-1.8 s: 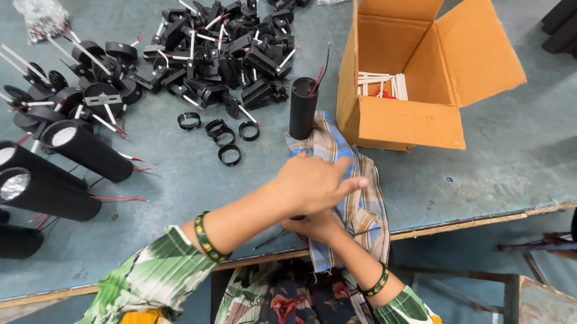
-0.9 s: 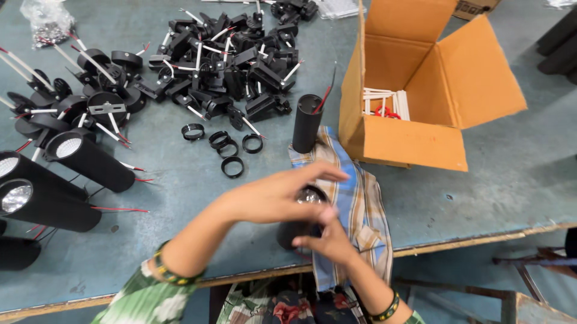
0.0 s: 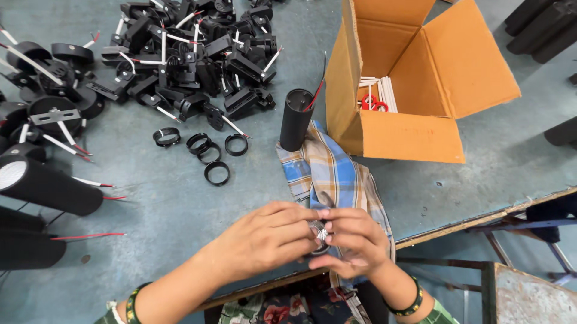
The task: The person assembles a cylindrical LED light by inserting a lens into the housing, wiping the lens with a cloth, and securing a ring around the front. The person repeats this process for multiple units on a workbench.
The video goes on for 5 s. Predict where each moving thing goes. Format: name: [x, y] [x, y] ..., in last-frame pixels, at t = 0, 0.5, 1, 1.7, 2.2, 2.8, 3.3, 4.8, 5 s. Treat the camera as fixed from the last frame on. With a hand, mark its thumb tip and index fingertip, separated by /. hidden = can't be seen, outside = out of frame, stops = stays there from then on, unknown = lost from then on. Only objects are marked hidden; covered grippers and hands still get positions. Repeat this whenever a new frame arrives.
black cylindrical LED light with reflector: [316, 238] [314, 212] [319, 221] [293, 219] [337, 229] [351, 236] [348, 229] [351, 245] [352, 244]
blue and brown plaid cloth: [332, 187] [332, 187] [332, 187] [339, 203] stops
left hand: [300, 252]/[311, 241] [303, 225]/[309, 216] [306, 246]/[310, 196] [313, 246]/[279, 189] [347, 252]/[328, 209] [338, 258]/[341, 242] [342, 252]/[337, 240] [349, 234]/[347, 220] [355, 226]/[356, 215]
right hand: [308, 265]/[329, 237] [312, 245]/[322, 216] [324, 247]/[344, 213] [316, 267]/[322, 240] [359, 289]/[374, 278] [349, 257]/[367, 244] [345, 250]/[365, 238] [352, 266]/[372, 240] [354, 263]/[376, 242]

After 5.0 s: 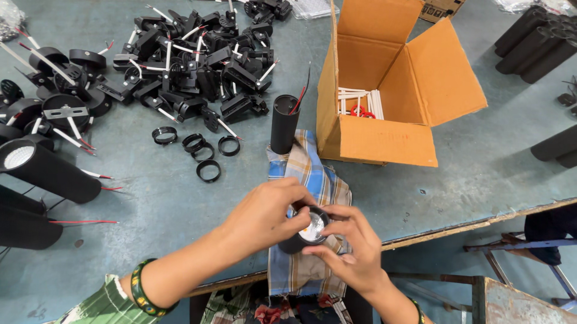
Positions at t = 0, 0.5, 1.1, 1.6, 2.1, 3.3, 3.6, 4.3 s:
black cylindrical LED light with reflector: [305, 229] [309, 217] [313, 219] [314, 222] [306, 219] [303, 216] [304, 215] [301, 221]
left hand: [307, 212]/[310, 203] [305, 207]/[303, 197] [309, 204]/[302, 201] [306, 218]/[299, 208] [312, 202]/[313, 195] [300, 203]/[295, 197] [299, 213]/[286, 200] [297, 213]/[292, 200]
right hand: [307, 249]/[327, 229] [314, 238]/[328, 213] [316, 235]/[327, 225] [311, 244]/[332, 218] [308, 240]/[323, 219] [310, 232]/[319, 222] [324, 221]/[321, 216] [316, 233]/[320, 213]

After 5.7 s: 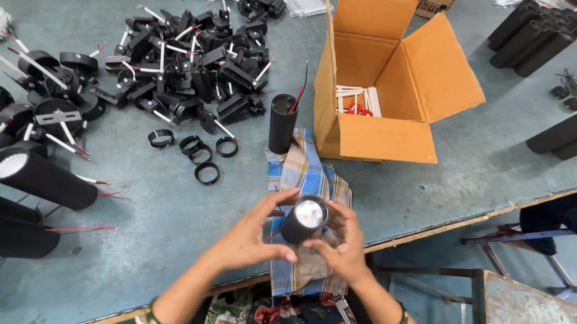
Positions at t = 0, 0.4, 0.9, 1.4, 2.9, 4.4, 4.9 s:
black cylindrical LED light with reflector: [304, 220] [312, 239] [311, 242] [309, 239] [289, 222] [73, 203] [73, 203]
left hand: [298, 256]/[299, 189] [306, 257]/[314, 224] [308, 256]/[309, 220] [307, 255]/[308, 218] [299, 241]/[285, 198] [132, 224]/[144, 229] [286, 168]/[272, 145]
right hand: [306, 243]/[328, 204] [300, 245]/[313, 204] [302, 241]/[307, 212] [302, 246]/[309, 213] [344, 225]/[352, 213] [313, 231]/[314, 226] [306, 235]/[309, 231]

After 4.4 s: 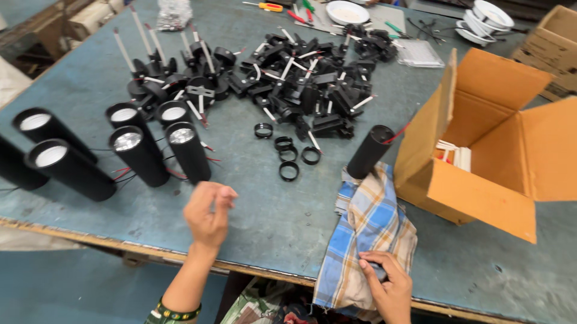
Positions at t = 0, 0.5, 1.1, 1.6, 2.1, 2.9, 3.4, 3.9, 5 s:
open cardboard box with white tubes and scissors: [478, 144] [478, 144] [488, 145] [478, 190] [467, 200] [484, 200] [496, 198] [474, 192] [479, 142]
small silver reflector cup: hidden hidden hidden [422, 198] hidden hidden [416, 197] [433, 226] [409, 256]
small silver reflector cup: hidden hidden hidden hidden hidden hidden [431, 205] [467, 257] [445, 286]
left hand: [225, 187]/[230, 195] [366, 189]/[362, 164] [439, 201]/[452, 195] [407, 241]/[421, 232] [401, 245]/[413, 238] [400, 243]/[414, 235] [402, 243]/[414, 236] [405, 246]/[420, 236] [460, 237]/[470, 203]
right hand: [363, 262]/[365, 258] [356, 262]/[361, 259] [443, 275]/[441, 276] [476, 220]/[475, 215] [402, 205]/[412, 191] [389, 196]/[399, 171] [410, 198]/[426, 183] [441, 240]/[466, 225] [421, 278]/[435, 260]

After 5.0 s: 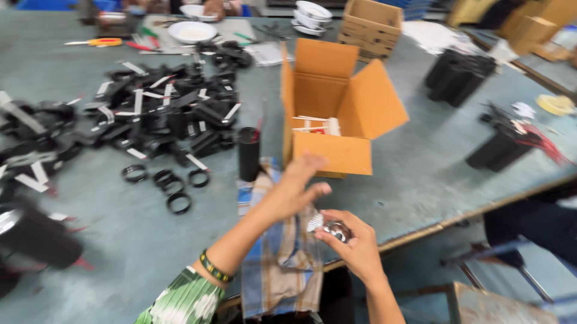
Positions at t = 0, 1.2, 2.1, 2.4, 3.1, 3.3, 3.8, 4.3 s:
black cylindrical LED housing with wires: [249, 154] [249, 154] [255, 154] [273, 225] [290, 219] [301, 222] [336, 218] [305, 230]
blue and brown plaid cloth: [281, 250] [281, 250] [281, 250] [281, 250] [281, 250] [281, 250] [281, 250] [265, 230]
small silver reflector cup: [316, 222] [207, 193] stops
small silver reflector cup: [337, 232] [279, 213] [298, 213] [304, 230] hidden hidden hidden hidden
left hand: [330, 188]/[327, 159] [211, 196]/[200, 170] [261, 136]/[237, 119] [249, 197]/[278, 208] [258, 189]/[279, 200] [267, 192]/[280, 198] [257, 149]/[244, 126] [233, 191]/[249, 194]
right hand: [319, 236]/[324, 215] [277, 215]/[278, 198] [304, 197]/[289, 193] [307, 213]/[297, 213] [266, 232]/[291, 198] [271, 226]/[291, 196] [312, 223]/[324, 192] [296, 234]/[299, 202]

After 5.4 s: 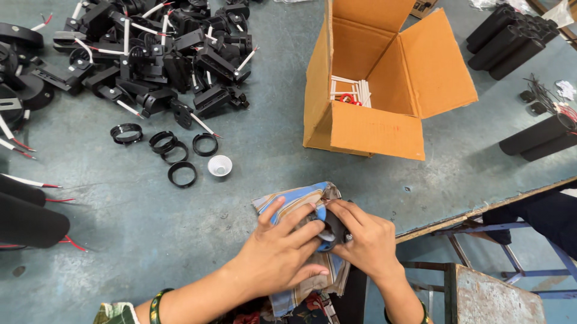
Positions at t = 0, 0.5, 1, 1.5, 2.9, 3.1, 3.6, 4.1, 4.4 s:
black cylindrical LED housing with wires: [334, 227] [329, 225] [329, 225] [328, 220] [328, 219] [334, 222] [366, 201] [310, 202] [310, 200]
small silver reflector cup: [349, 238] hidden hidden hidden hidden [356, 230] [343, 219] [331, 210] [331, 211]
left hand: [325, 273]/[313, 242] [322, 268]/[308, 241] [326, 273]/[312, 236] [322, 267]/[310, 237] [312, 262]/[312, 238] [300, 214]/[286, 177] [289, 211]/[288, 188] [268, 189]/[270, 161] [314, 230]/[300, 175]
right hand: [328, 239]/[331, 203] [331, 242]/[325, 204] [328, 240]/[325, 202] [329, 236]/[326, 200] [326, 234]/[326, 199] [328, 231]/[337, 198] [349, 212]/[366, 180] [301, 217]/[309, 196] [310, 217]/[315, 190]

